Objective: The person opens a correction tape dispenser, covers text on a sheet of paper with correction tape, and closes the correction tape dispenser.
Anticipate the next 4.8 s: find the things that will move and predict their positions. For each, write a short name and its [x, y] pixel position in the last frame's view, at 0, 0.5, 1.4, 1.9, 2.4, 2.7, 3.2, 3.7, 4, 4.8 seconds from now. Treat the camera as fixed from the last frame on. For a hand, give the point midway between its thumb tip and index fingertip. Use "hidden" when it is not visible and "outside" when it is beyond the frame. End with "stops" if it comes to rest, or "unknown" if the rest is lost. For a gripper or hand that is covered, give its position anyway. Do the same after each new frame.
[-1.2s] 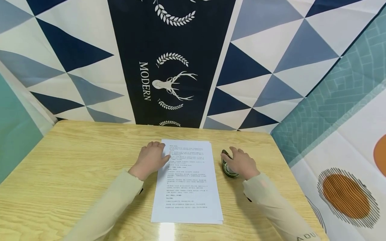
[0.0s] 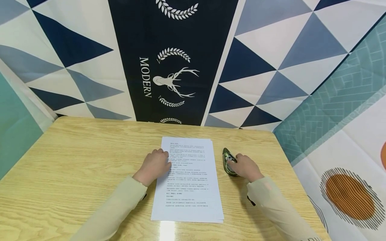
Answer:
green and black correction tape dispenser: [229, 162] [229, 162] [227, 160] [225, 159] [224, 158] [222, 156] [216, 155] [210, 155] [206, 156] [198, 157]
small dark dispenser cap: [226, 151] [226, 150] [222, 149] [219, 148] [216, 147] [213, 146] [206, 147] [200, 149] [196, 152] [186, 155]
right hand: [239, 159] [239, 161] [236, 160] [235, 158] [233, 156] [231, 154] [225, 154] [219, 155] [216, 155] [206, 157]

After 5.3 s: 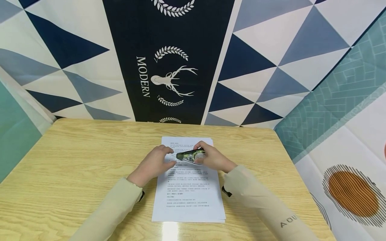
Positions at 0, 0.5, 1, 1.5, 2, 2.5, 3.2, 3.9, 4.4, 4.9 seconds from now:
small dark dispenser cap: [179, 156] [175, 156] [173, 156] [172, 154] [173, 154] [172, 154] [172, 156] [155, 157] [134, 161] [128, 165]
left hand: [181, 158] [183, 157] [182, 158] [183, 156] [182, 155] [182, 156] [181, 158] [165, 159] [143, 163] [137, 167]

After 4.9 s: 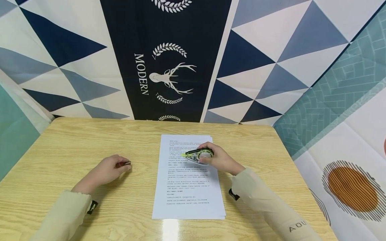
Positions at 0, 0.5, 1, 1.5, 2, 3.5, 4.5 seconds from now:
left hand: [136, 165] [136, 168] [136, 167] [136, 167] [135, 166] [147, 159] [169, 165]

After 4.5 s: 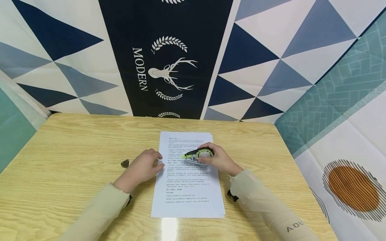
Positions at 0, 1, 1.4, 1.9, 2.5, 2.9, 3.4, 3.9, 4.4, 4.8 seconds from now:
green and black correction tape dispenser: [198, 156] [194, 156] [192, 157] [188, 158] [184, 159] [182, 159] [179, 158] [177, 158] [179, 158] [182, 158]
left hand: [168, 162] [172, 166] [172, 167] [172, 168] [172, 169] stops
right hand: [204, 154] [199, 156] [197, 156] [192, 156] [189, 157] [186, 158] [183, 158] [182, 158] [185, 158] [188, 158]

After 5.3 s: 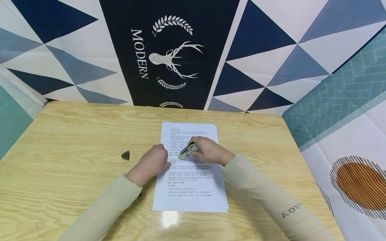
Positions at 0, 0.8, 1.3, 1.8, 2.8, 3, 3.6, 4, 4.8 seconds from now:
green and black correction tape dispenser: [189, 151] [192, 151] [193, 151] [193, 151] [199, 152] [201, 154] [203, 168] [201, 172] [199, 173]
left hand: [173, 163] [173, 163] [173, 162] [173, 163] [174, 164] [174, 165] [174, 178] stops
right hand: [194, 151] [198, 151] [198, 151] [198, 151] [204, 153] [207, 154] [208, 168] [206, 172] [204, 173]

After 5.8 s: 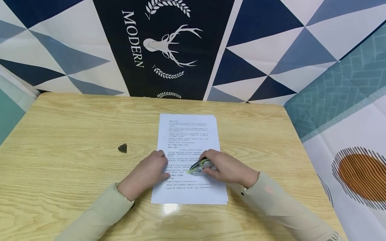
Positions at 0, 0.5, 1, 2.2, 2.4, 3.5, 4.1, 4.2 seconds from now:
green and black correction tape dispenser: [201, 166] [202, 166] [200, 173] [195, 177] [195, 177] [204, 176] [206, 174] [206, 174]
left hand: [173, 173] [173, 173] [173, 177] [171, 181] stops
right hand: [207, 167] [207, 167] [206, 173] [201, 177] [201, 178] [211, 177] [213, 175] [213, 175]

